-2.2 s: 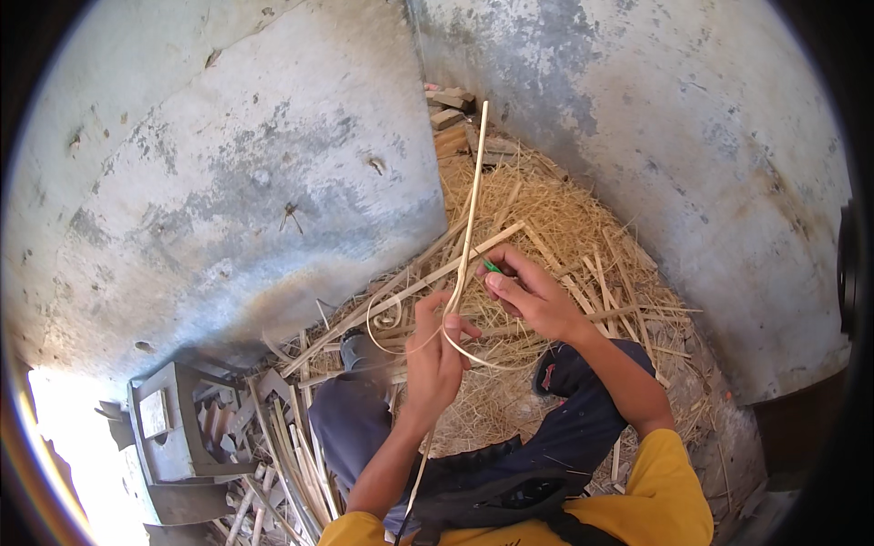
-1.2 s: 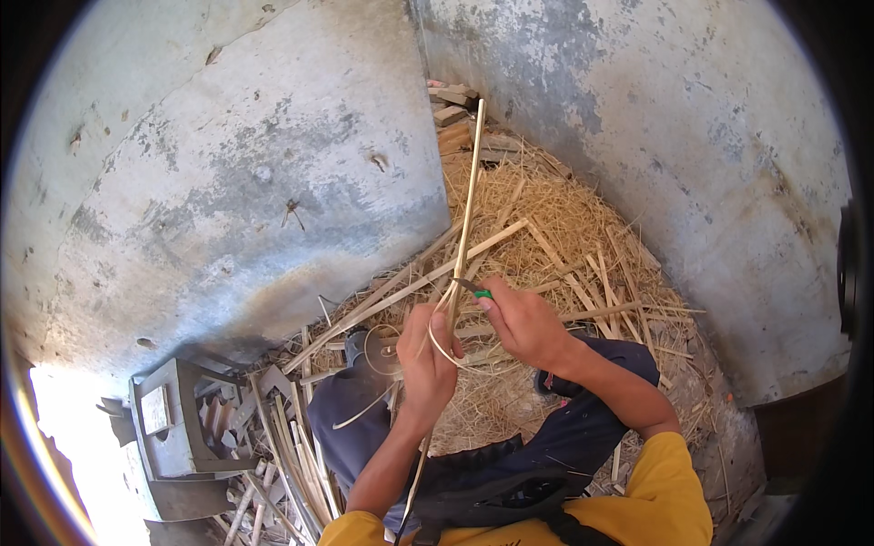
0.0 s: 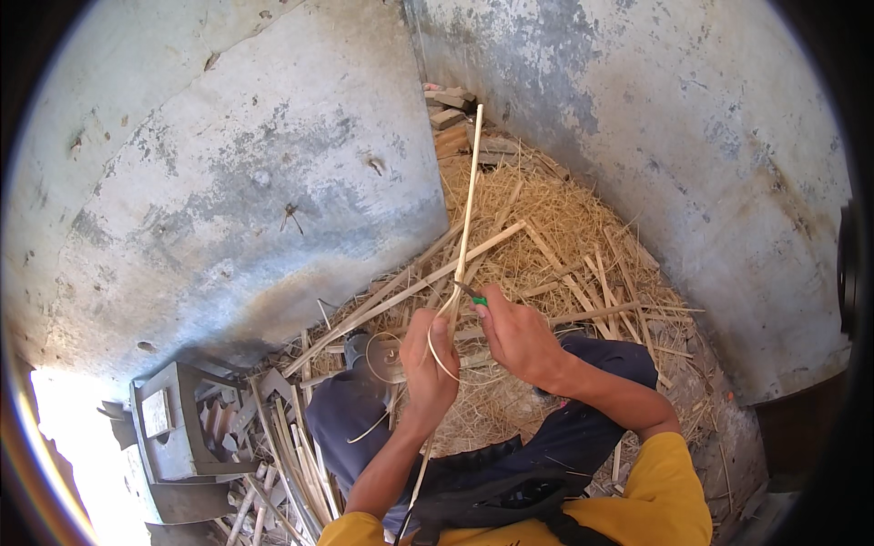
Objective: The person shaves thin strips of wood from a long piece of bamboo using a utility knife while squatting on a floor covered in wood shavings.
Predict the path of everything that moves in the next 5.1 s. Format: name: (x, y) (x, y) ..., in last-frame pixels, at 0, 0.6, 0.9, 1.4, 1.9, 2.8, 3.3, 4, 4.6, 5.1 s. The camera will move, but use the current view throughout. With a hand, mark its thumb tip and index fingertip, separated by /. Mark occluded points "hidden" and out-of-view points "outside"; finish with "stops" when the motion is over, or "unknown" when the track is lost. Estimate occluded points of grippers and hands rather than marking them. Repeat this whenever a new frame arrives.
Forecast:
long bamboo strip: (452, 310) (454, 310) (457, 311) (457, 314) (462, 315) (465, 309) (478, 319) (489, 323) (489, 328) (494, 311)
green utility knife: (481, 300) (479, 301) (479, 302) (477, 304) (479, 299) (516, 279) (520, 280) (534, 280) (534, 280) (546, 259)
thin curled bamboo shaving: (436, 355) (444, 356) (451, 359) (455, 361) (461, 362) (445, 349) (445, 317) (448, 290) (424, 330) hidden
left hand: (436, 317)/(448, 325) (448, 320)/(454, 330) (454, 319)/(456, 330) (458, 322)/(459, 328) (464, 323)/(463, 329) (445, 314)/(455, 326) (415, 298)/(464, 330) (420, 297)/(483, 332) (403, 304)/(415, 300) (336, 300)/(298, 299)
right hand: (481, 312)/(483, 301) (482, 317)/(489, 306) (486, 317)/(491, 307) (485, 317)/(488, 304) (481, 312)/(488, 302) (485, 271)/(484, 251) (488, 283)/(486, 283) (502, 293)/(509, 293) (503, 293)/(510, 293) (516, 246)/(519, 248)

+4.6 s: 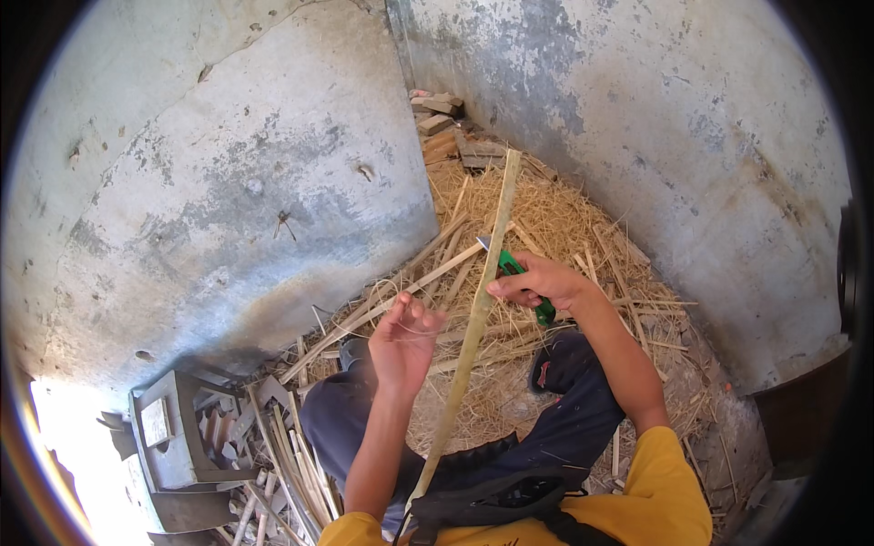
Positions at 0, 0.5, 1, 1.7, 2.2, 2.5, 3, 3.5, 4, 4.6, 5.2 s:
long bamboo strip: (477, 324) (481, 308) (470, 305) (479, 305) (445, 306) (445, 307) (445, 307) (445, 308) (445, 310) (441, 311) (432, 309)
green utility knife: (519, 276) (531, 256) (510, 265) (510, 272) (494, 283) (478, 310) (474, 312) (472, 312) (469, 310) (465, 307) (476, 295)
left hand: (392, 303)/(404, 299) (328, 300)/(292, 301) (467, 320)/(464, 312) (458, 306)/(483, 332) (423, 309)/(440, 330) (419, 309)/(430, 328) (426, 310)/(427, 336) (430, 312)/(429, 340) (431, 313)/(430, 339) (430, 312)/(431, 337) (405, 300)/(410, 325)
right hand: (489, 290)/(497, 290) (501, 243)/(505, 246) (488, 253)/(480, 251) (498, 258)/(482, 260) (488, 288)/(481, 287) (470, 316)/(473, 307) (468, 319)/(469, 308) (466, 321)/(472, 307) (464, 317)/(469, 306) (461, 315)/(462, 303) (466, 297)/(463, 290)

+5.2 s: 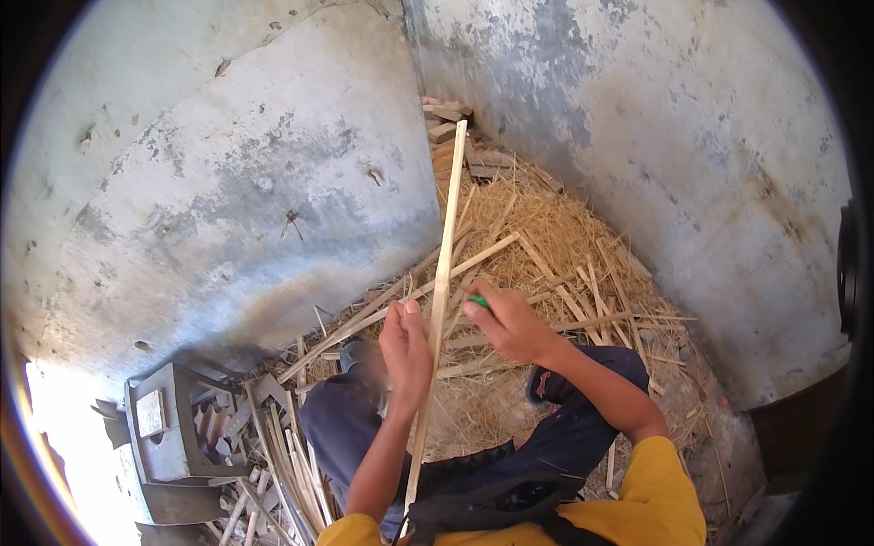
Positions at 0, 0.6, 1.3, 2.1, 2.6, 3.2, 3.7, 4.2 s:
long bamboo strip: (437, 314) (472, 312) (467, 308) (454, 307) (451, 312) stops
green utility knife: (481, 302) (516, 283) (516, 265) (484, 302) (479, 301) (473, 299) (505, 288) (504, 289)
left hand: (411, 304)/(414, 329) (422, 308)/(435, 320) (464, 332)/(476, 358) (466, 336)/(462, 359) (469, 332)/(458, 330) (473, 334)/(452, 341) (454, 325)/(458, 342) (458, 327)/(458, 325)
right hand: (471, 304)/(469, 297) (487, 278)/(476, 269) (513, 261)/(491, 254) (478, 309)/(479, 302) (471, 311)/(483, 306) (467, 310)/(480, 307) (473, 298)/(481, 288) (471, 297)/(472, 296)

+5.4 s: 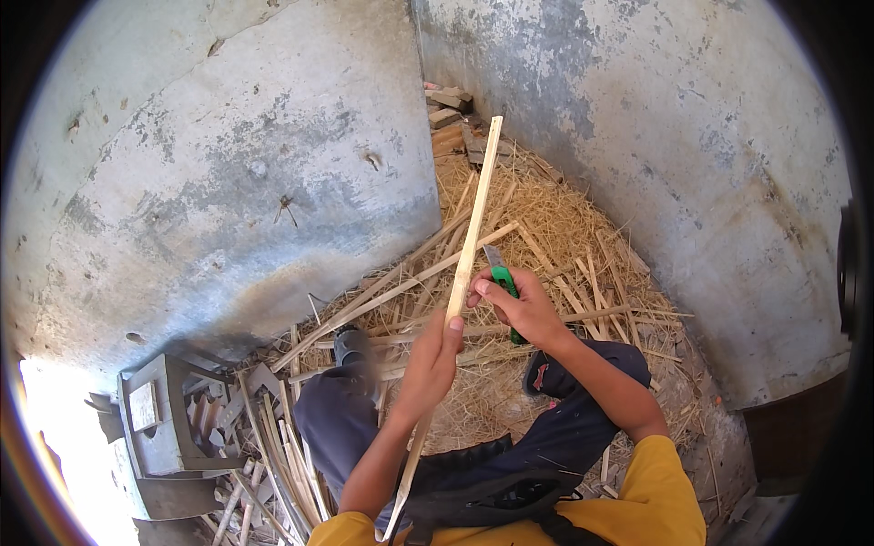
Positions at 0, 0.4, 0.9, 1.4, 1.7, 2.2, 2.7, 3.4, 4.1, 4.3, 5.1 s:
long bamboo strip: (455, 307) (455, 307) (275, 261) (103, 323) (248, 312) (453, 280) (513, 259) (521, 165) (543, 179) (506, 174) (492, 160)
green utility knife: (507, 288) (511, 284) (532, 272) (512, 289) (533, 270) (586, 246) (630, 229) (606, 229) (565, 243) (526, 259) (504, 289)
left hand: (455, 320)/(459, 326) (454, 316)/(458, 337) (276, 314)/(311, 309) unknown
right hand: (479, 287)/(472, 289) (483, 278)/(477, 272) (508, 260)/(495, 257) (483, 280)/(473, 263) (534, 231)/(512, 212) (606, 191)/(597, 201) (665, 183)/(646, 180) (619, 187)/(591, 167) (537, 226)/(539, 203) (517, 266)/(519, 246) (477, 301)/(484, 279)

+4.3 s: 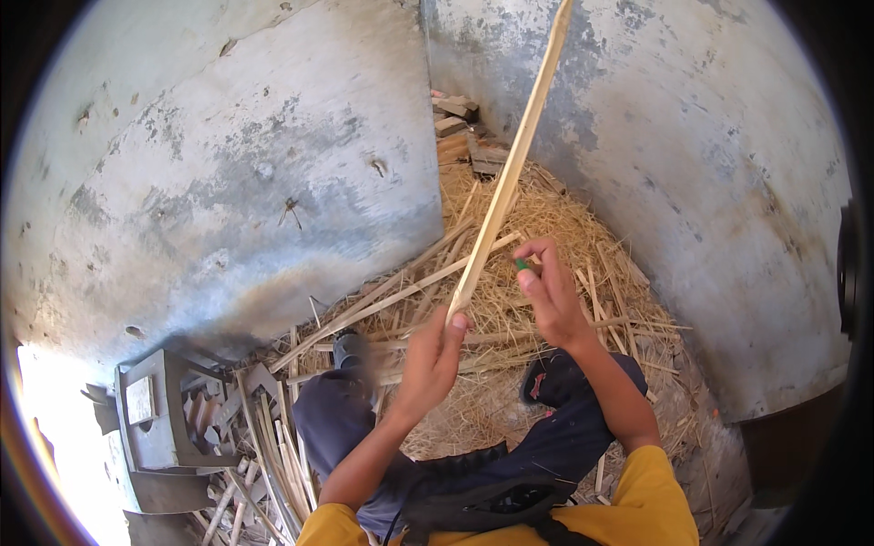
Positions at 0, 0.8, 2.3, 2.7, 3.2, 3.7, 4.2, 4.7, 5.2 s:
long bamboo strip: (508, 184) (494, 170) (492, 203) (476, 175) (487, 180) (494, 209) (496, 265) (488, 260) (491, 236)
green utility knife: (526, 268) (503, 296) (535, 232) (482, 304) (489, 302) (504, 272) (538, 233) (538, 234) (522, 263)
left hand: (459, 317)/(467, 326) (455, 319)/(463, 327) (440, 340)/(446, 349) (434, 333)/(450, 336) (436, 333)/(440, 343) (437, 351)/(438, 361) (429, 401)/(430, 406) (423, 407)/(426, 415) (424, 391)/(424, 383)
right hand: (516, 274)/(518, 255) (477, 308)/(483, 286) (518, 238)/(525, 221) (466, 319)/(467, 304) (469, 317)/(469, 302) (489, 278)/(490, 268) (522, 230)/(528, 227) (522, 236)/(530, 230) (501, 267)/(509, 258)

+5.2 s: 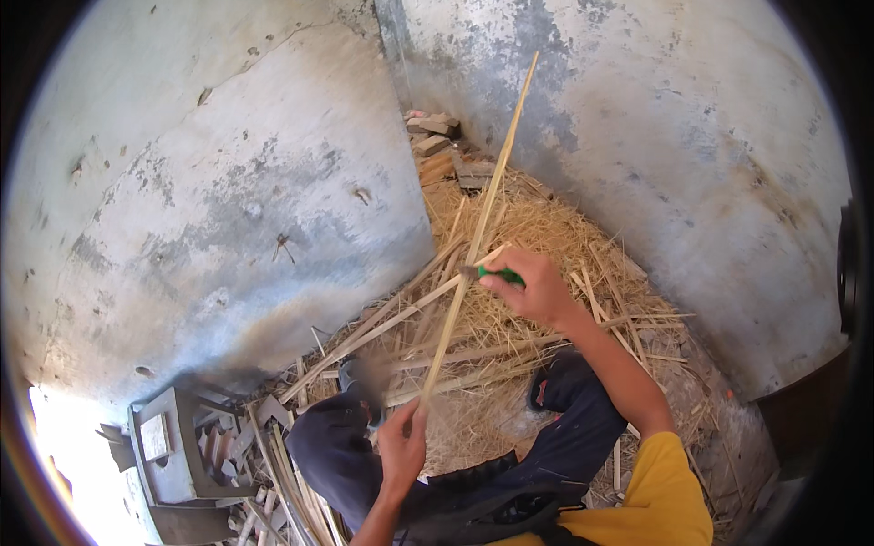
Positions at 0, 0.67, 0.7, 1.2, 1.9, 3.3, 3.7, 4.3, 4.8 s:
long bamboo strip: (474, 253) (464, 193) (463, 194) (462, 198) (472, 209) (472, 207) (472, 195) (436, 203) (440, 204)
green utility knife: (503, 276) (478, 322) (477, 323) (475, 319) (488, 295) (509, 251) (472, 320) (466, 332) (470, 326)
left hand: (423, 408)/(423, 401) (430, 337)/(448, 353) (430, 338)/(448, 358) (433, 349)/(442, 359) (430, 359)/(437, 356) (430, 350)/(421, 340) (440, 353)/(433, 342) (428, 354)/(425, 351) (428, 353)/(423, 354)
right hand: (482, 282)/(490, 273) (463, 330)/(466, 315) (463, 332)/(466, 317) (457, 334)/(457, 318) (464, 309)/(470, 297) (495, 252)/(497, 247) (456, 333)/(460, 313) (445, 346)/(448, 327) (448, 340)/(449, 321)

